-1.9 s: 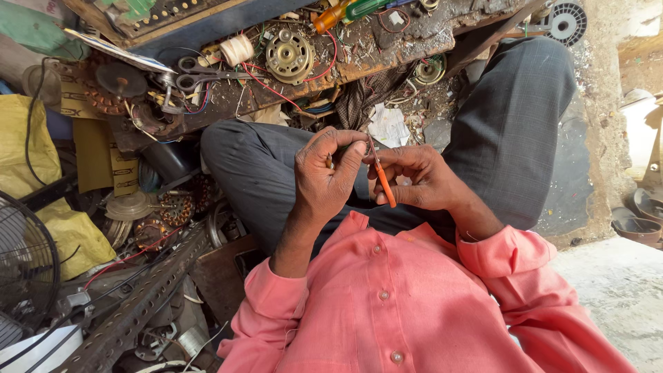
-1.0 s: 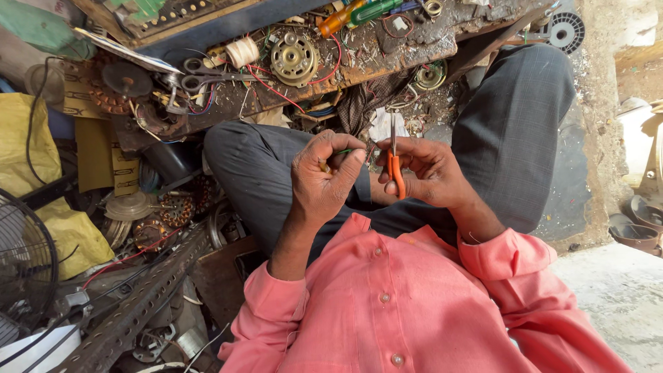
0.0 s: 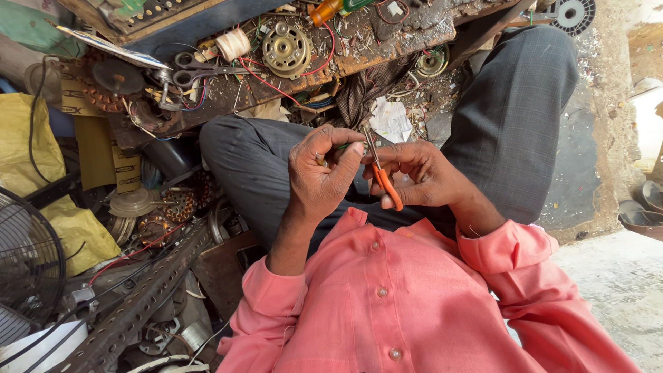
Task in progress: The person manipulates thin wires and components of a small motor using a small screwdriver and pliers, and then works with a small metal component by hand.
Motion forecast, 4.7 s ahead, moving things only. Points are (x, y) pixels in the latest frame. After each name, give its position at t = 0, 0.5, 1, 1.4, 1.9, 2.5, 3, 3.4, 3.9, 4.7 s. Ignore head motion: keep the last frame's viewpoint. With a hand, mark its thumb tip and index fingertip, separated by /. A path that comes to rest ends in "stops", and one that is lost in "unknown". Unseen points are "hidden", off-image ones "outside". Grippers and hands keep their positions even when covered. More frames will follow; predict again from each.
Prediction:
orange-handled scissors: (381, 176) (380, 172) (381, 174) (379, 176) (384, 171) (392, 144) (386, 108) (380, 75) (371, 24) (371, 24)
short green wire: (345, 146) (346, 142) (345, 145) (344, 145) (343, 144) (339, 137) (315, 142) (303, 141) (342, 138) (326, 136)
small yellow screwdriver: (322, 162) (323, 160) (323, 159) (322, 159) (317, 159) (312, 157) (286, 157) (276, 159) (310, 155) (325, 165)
left hand: (357, 144)/(359, 140) (359, 137)/(362, 133) (358, 144)/(360, 142) (358, 143)/(359, 140) (355, 144)/(357, 142) (342, 142)/(331, 126) (309, 145)/(310, 144) (300, 141)/(301, 138) (337, 143)/(337, 139) (343, 143)/(339, 137)
right hand: (387, 206)/(366, 160) (387, 188)/(367, 152) (387, 198)/(368, 161) (388, 206)/(366, 162) (392, 199)/(372, 153) (390, 156)/(390, 124) (391, 61)/(393, 46) (378, 41)/(377, 33) (342, 143)/(343, 132) (362, 142)/(365, 126)

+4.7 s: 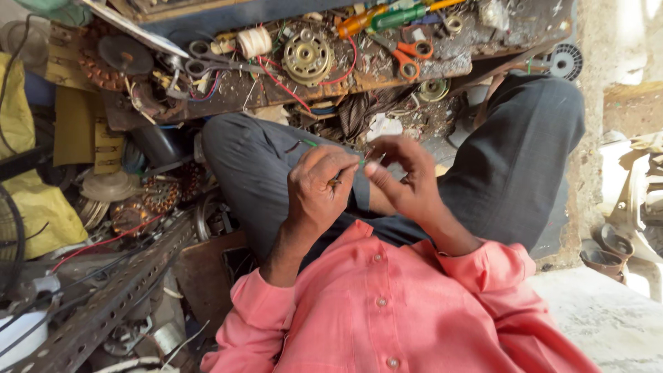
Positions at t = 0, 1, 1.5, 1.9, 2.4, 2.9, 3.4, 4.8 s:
orange-handled scissors: (402, 55) (402, 55) (402, 55) (402, 55) (402, 55) (402, 55) (402, 55) (435, 127)
short green wire: (337, 153) (330, 153) (347, 158) (362, 155) (353, 156) (355, 158) (370, 160) hidden
small yellow screwdriver: (334, 182) (330, 185) (338, 185) (330, 179) (305, 178) (310, 179) (345, 171) hidden
left hand: (354, 163)/(352, 157) (350, 160)/(347, 154) (354, 165)/(352, 157) (347, 163)/(347, 155) (324, 166)/(320, 162) (330, 169)/(328, 154) (362, 160)/(361, 156) (353, 152)/(352, 148)
right hand: (371, 164)/(374, 149) (375, 156)/(379, 143) (373, 153)/(368, 170) (381, 155)/(381, 153) (394, 147)/(395, 143) (392, 152)/(393, 147) (379, 161)/(380, 156) (417, 137)/(426, 101)

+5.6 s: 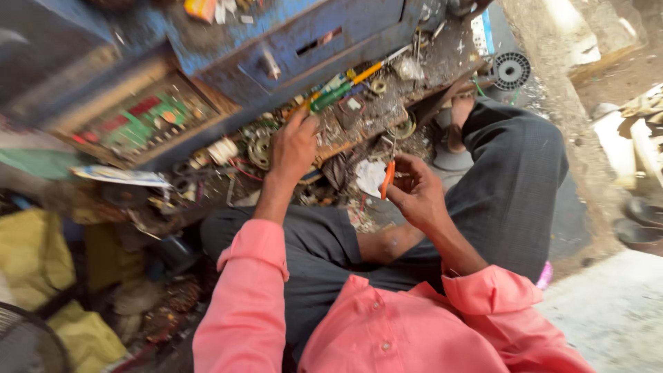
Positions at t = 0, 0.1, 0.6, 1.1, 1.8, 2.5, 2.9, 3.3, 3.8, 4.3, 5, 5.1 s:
orange-handled scissors: (390, 173) (384, 173) (373, 187) (394, 179) (382, 170) (432, 167) (378, 144) (344, 130) stops
small yellow screwdriver: hidden hidden hidden hidden hidden (285, 246) (269, 275) (280, 265) (308, 257) (308, 263) (289, 242) (298, 240)
coil of thin reddish wire: (350, 105) (350, 105) hidden hidden hidden (280, 212) (258, 240) (278, 231) (323, 227) (332, 216) stops
left hand: (310, 134)/(313, 121) (327, 131)/(333, 119) (352, 117)/(351, 116) (349, 127)/(349, 109) (352, 122)/(343, 117) (282, 220)/(283, 213) (272, 243)/(273, 236) (285, 235)/(282, 228) (314, 226)/(317, 222) (314, 235)/(319, 238) (317, 231)/(307, 216) (322, 228)/(317, 215)
right hand: (384, 186)/(395, 156) (381, 190)/(391, 157) (375, 196)/(381, 167) (389, 189)/(399, 163) (377, 178)/(387, 150) (413, 178)/(436, 149) (354, 152)/(343, 138) (320, 198)/(322, 175) (331, 226)/(339, 224) (348, 205)/(352, 211) (343, 199)/(343, 209) (340, 210)/(341, 218)

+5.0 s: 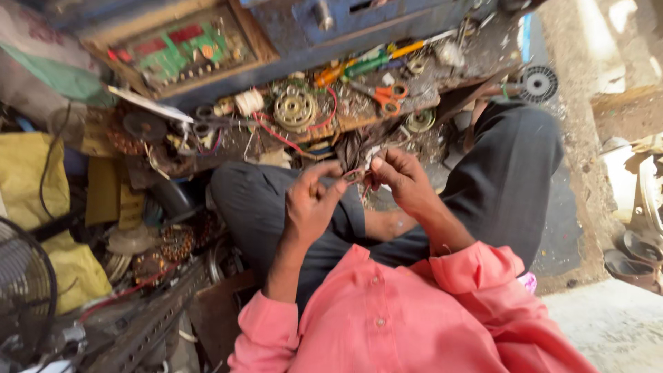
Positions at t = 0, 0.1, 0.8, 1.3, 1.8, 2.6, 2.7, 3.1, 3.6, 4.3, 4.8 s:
small yellow screwdriver: (318, 192) (326, 191) (314, 186) (321, 202) (344, 200) (331, 195) (329, 194) (324, 192) (327, 194) (323, 196) (321, 198)
left hand: (347, 185)/(340, 169) (352, 183)/(349, 171) (344, 174)/(348, 171) (345, 187)/(348, 185) (369, 185)/(356, 167) (352, 176)/(348, 174) (353, 177)/(352, 174) (351, 186)/(355, 187) (346, 185)/(347, 188) (346, 188)/(348, 191) (342, 184)/(345, 185)
right hand: (376, 161)/(373, 171) (371, 171)/(369, 180) (363, 175)/(357, 170) (380, 157)/(375, 155) (370, 168)/(369, 164) (363, 172)/(361, 168) (366, 170)/(362, 167) (369, 166)/(366, 167) (355, 179)/(354, 180) (363, 168)/(362, 162) (371, 158)/(366, 160)

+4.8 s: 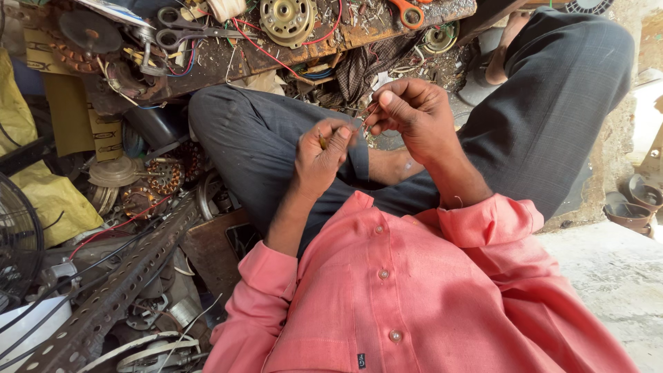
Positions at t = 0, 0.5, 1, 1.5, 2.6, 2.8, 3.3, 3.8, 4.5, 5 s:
small yellow screwdriver: (323, 142) (349, 143) (337, 138) (326, 133) hidden hidden hidden hidden hidden (325, 166)
coil of thin reddish wire: (369, 112) (366, 106) (362, 110) (364, 119) (377, 116) (379, 112) (370, 117) (368, 124) (362, 118) (364, 131)
left hand: (348, 126)/(352, 127) (366, 115)/(361, 109) (360, 118)/(353, 117) (359, 127)/(357, 127) (368, 129)/(370, 129) (365, 122)/(368, 125) (354, 127)/(356, 133) (355, 126)/(355, 133) (351, 126)/(352, 126) (356, 133)/(356, 136)
right hand: (387, 93)/(380, 96) (378, 100)/(371, 102) (372, 109)/(366, 105) (372, 115)/(371, 112) (385, 98)/(385, 99) (395, 94)/(390, 97) (381, 108)/(381, 102) (377, 124)/(370, 102) (372, 121)/(370, 119) (376, 121)/(375, 118)

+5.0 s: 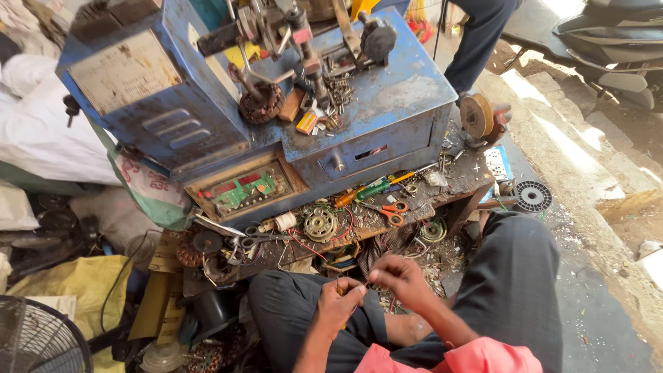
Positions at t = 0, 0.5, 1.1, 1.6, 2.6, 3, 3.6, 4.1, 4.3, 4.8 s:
small yellow screwdriver: (342, 316) (337, 313) hidden hidden hidden hidden (348, 312) (351, 314) (344, 296) hidden
coil of thin reddish wire: (367, 284) (364, 288) (366, 291) (359, 288) (353, 280) (362, 282) (368, 281) (374, 288) (371, 286) (367, 285)
right hand: (373, 274)/(372, 273) (463, 230)/(424, 212) (372, 294)/(376, 293) (474, 225)/(453, 214) (417, 242)/(401, 224) (372, 285)/(376, 283) (372, 280)/(374, 278) (376, 280)/(380, 278) (375, 280)/(378, 280) (371, 283)/(378, 283)

